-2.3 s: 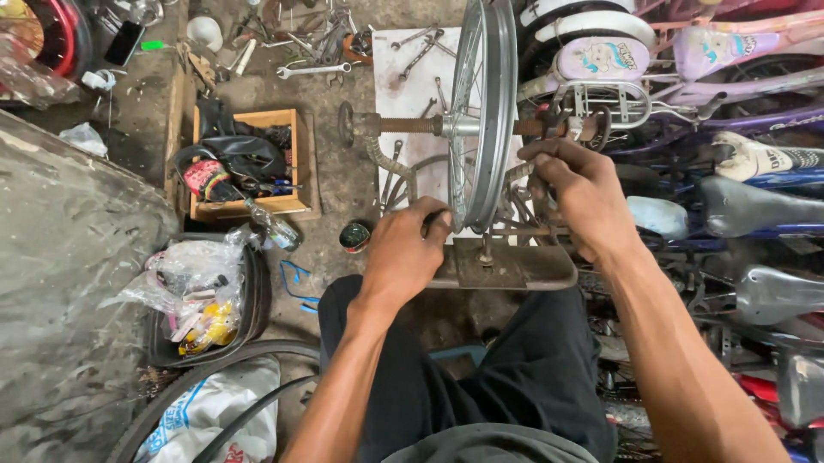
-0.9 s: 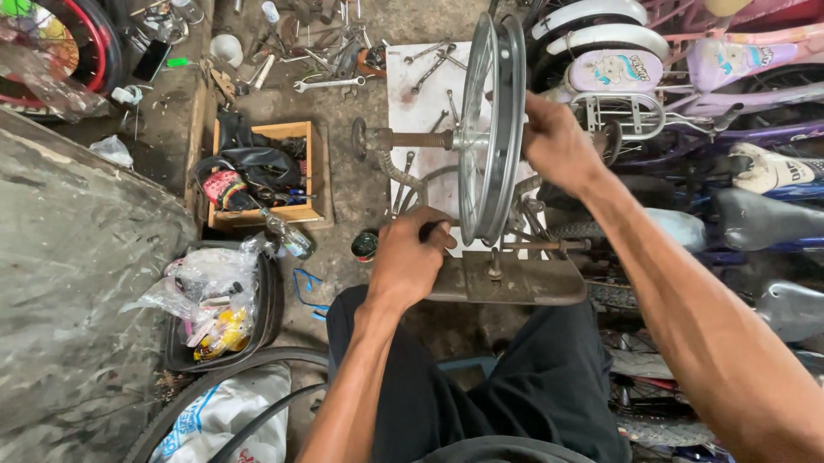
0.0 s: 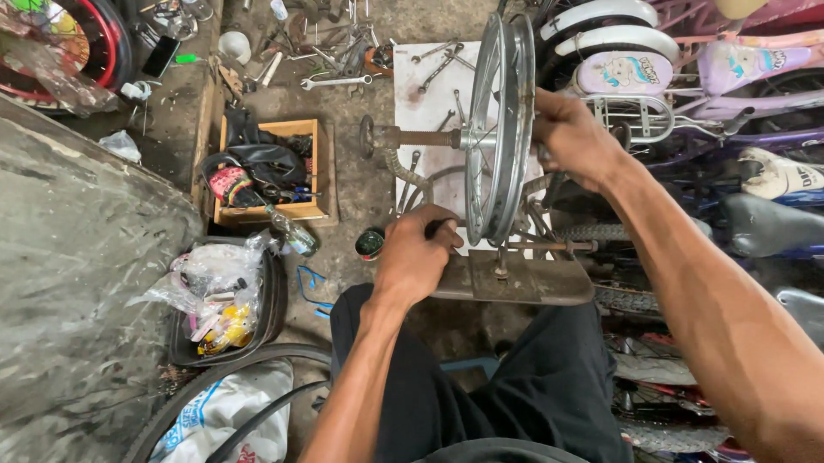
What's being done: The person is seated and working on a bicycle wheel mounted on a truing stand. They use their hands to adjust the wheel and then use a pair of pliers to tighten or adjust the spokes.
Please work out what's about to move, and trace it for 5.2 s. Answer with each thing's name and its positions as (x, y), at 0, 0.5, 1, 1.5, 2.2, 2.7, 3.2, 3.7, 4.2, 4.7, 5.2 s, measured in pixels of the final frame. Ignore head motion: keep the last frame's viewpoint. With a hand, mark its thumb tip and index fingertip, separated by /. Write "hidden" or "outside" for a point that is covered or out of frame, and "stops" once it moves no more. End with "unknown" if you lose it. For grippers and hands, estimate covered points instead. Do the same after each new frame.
red-handled pliers: (566, 149) (566, 149) (566, 149) (566, 149) (566, 149) (566, 149) (566, 149) (566, 149) (566, 149) (566, 149) (573, 132)
small round metal spoke wrench: hidden hidden (544, 180) hidden hidden hidden (566, 233) (589, 250) (588, 239) (582, 248) (582, 248)
left hand: (450, 225)/(453, 220) (449, 224)/(453, 220) (447, 226)/(453, 222) (449, 223)/(453, 221) (451, 223)/(455, 221) (450, 224)/(454, 222) (450, 223)/(454, 220) (481, 212)/(470, 182) (487, 228)/(476, 205) (483, 226)/(477, 210) (485, 241)/(483, 221)
right hand: (531, 129)/(509, 85) (553, 211)/(526, 213) (525, 123)/(515, 81) (524, 144)/(521, 83) (540, 128)/(529, 98) (524, 179)/(497, 145) (553, 201)/(546, 179) (580, 255)/(569, 221) (590, 239)/(587, 224) (564, 189)/(562, 180) (572, 156)/(575, 153)

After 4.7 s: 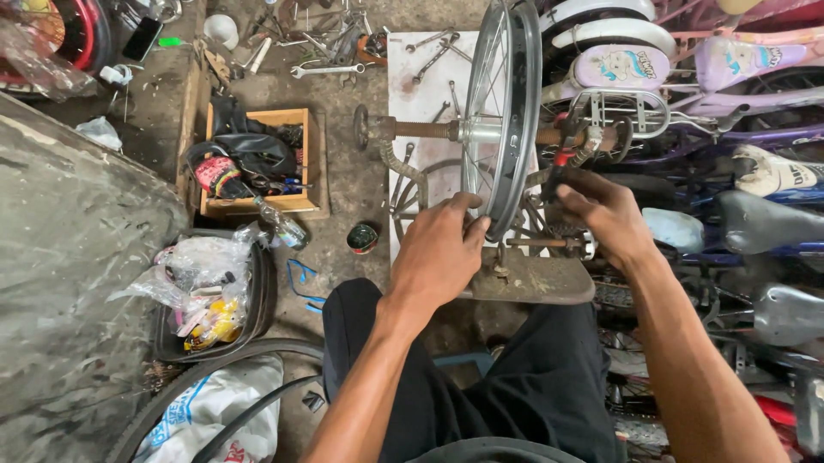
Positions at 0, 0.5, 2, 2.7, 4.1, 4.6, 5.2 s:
red-handled pliers: (564, 150) (590, 124) outside hidden (477, 79) (497, 74) (492, 80)
left hand: (486, 222)/(480, 205) (487, 237)/(485, 217) (506, 198)/(497, 179) (597, 287)/(547, 169) (387, 79)/(377, 69) (413, 75)/(400, 72) (424, 80)/(411, 77)
right hand: (566, 185)/(563, 175) (575, 151)/(578, 148) (818, 232)/(809, 203) (573, 199)/(558, 177) (488, 243)/(485, 226) (490, 244)/(486, 227) (504, 235)/(494, 213)

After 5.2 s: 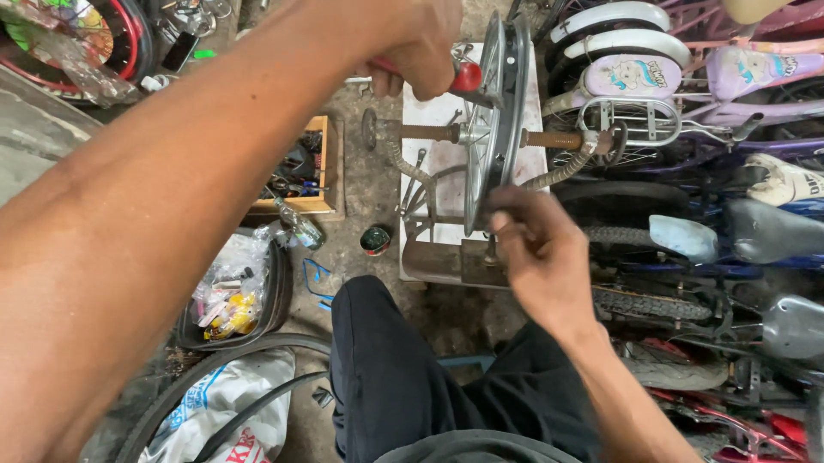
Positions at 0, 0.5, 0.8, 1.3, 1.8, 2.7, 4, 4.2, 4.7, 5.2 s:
red-handled pliers: (461, 77) (454, 90) (457, 95) (450, 101) (442, 108) (451, 73) (441, 99) (438, 90) (326, 135) (258, 189)
left hand: (419, 82)/(408, 80) (412, 102)/(399, 101) (411, 98)/(401, 94) (396, 112)/(387, 104) (390, 121)/(378, 113) (399, 83)/(382, 85) (414, 124)/(393, 108) (421, 120)/(395, 123) (329, 165)/(337, 153) (255, 207)/(288, 180)
right hand: (492, 226)/(483, 206) (491, 144)/(490, 151) (500, 137)/(483, 157) (499, 138)/(486, 164) (499, 139)/(486, 163) (497, 142)/(486, 169) (501, 144)/(486, 167) (502, 140)/(490, 162) (499, 135)/(488, 155) (422, 195)/(426, 155)

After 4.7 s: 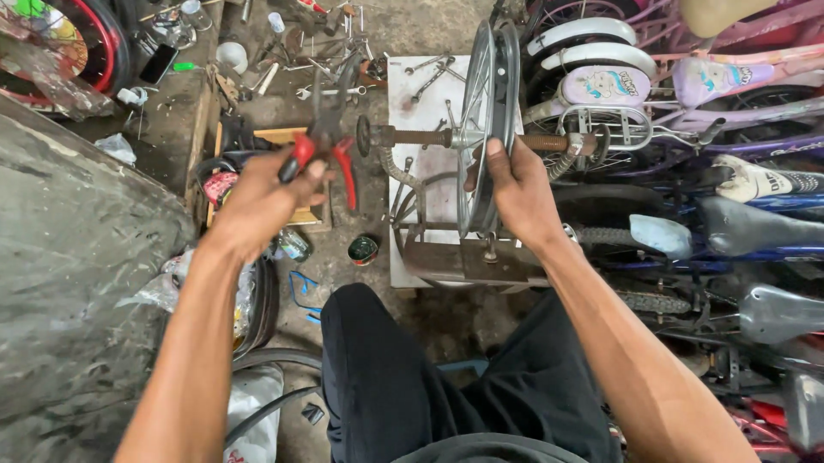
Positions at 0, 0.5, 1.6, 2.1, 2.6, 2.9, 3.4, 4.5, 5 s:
red-handled pliers: (322, 141) (257, 194) (536, 195) (545, 194) (600, 129) (590, 118) (597, 103) (591, 102) (592, 108)
left hand: (326, 171)/(333, 159) (256, 211)/(286, 186) unknown
right hand: (490, 139)/(479, 159) (421, 196)/(423, 158) (516, 202)/(513, 179) (525, 200)/(524, 176) (582, 146)/(607, 148) (591, 141)/(609, 128) (626, 117)/(609, 95) (589, 133)/(647, 117) (606, 124)/(631, 120)

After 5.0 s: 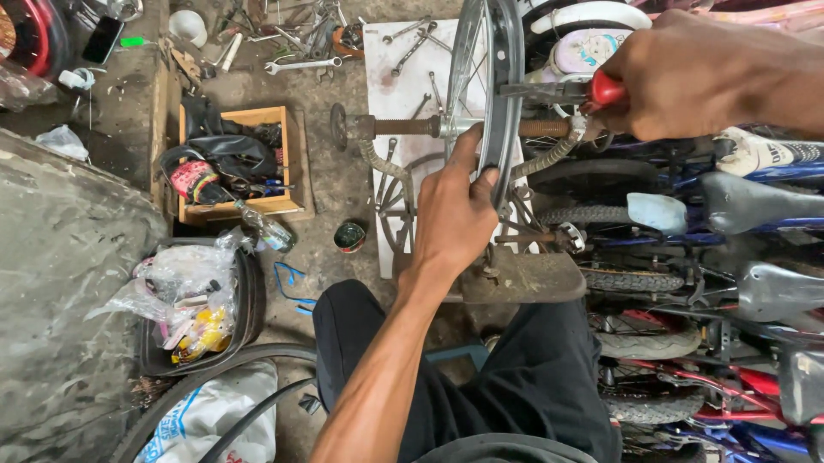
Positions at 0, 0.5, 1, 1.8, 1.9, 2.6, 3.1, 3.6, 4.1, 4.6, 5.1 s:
red-handled pliers: (603, 90) (599, 96) (588, 132) (596, 133) (594, 133) (581, 167) (590, 160) (588, 172) (580, 185) (582, 182) (590, 142)
right hand: (619, 109)/(646, 102) (601, 124)/(643, 115) (627, 159)/(628, 161) (611, 156)/(644, 165) (619, 157)/(646, 164) (617, 191)/(618, 185) (635, 174)/(619, 166) (619, 183)/(613, 169) (624, 199)/(615, 186) (622, 191)/(598, 159) (630, 161)/(633, 158)

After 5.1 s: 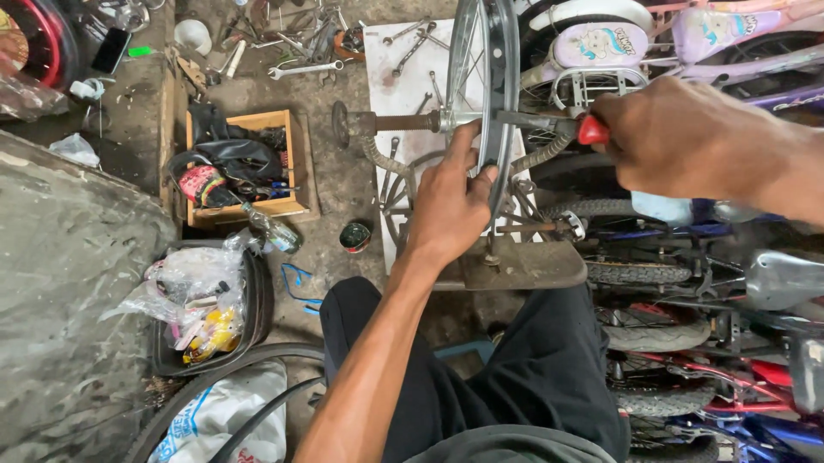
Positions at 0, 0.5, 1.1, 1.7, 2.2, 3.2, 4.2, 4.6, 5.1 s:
red-handled pliers: (588, 130) (592, 136) (577, 190) (581, 185) (609, 120) (627, 107) (597, 102) (603, 106) (636, 149)
left hand: (493, 172)/(481, 123) (497, 178)/(482, 123) (483, 189)/(473, 119) (489, 185)/(484, 120) (485, 193)/(476, 129) (502, 165)/(478, 120) (494, 166)/(491, 136) (494, 172)/(493, 137) (466, 139)/(475, 122)
right hand: (629, 147)/(632, 144) (620, 157)/(627, 154) (628, 204)/(606, 168) (609, 205)/(600, 166) (640, 144)/(646, 140) (642, 127)/(653, 132) (612, 131)/(645, 128) (640, 134)/(665, 132) (609, 189)/(616, 191)

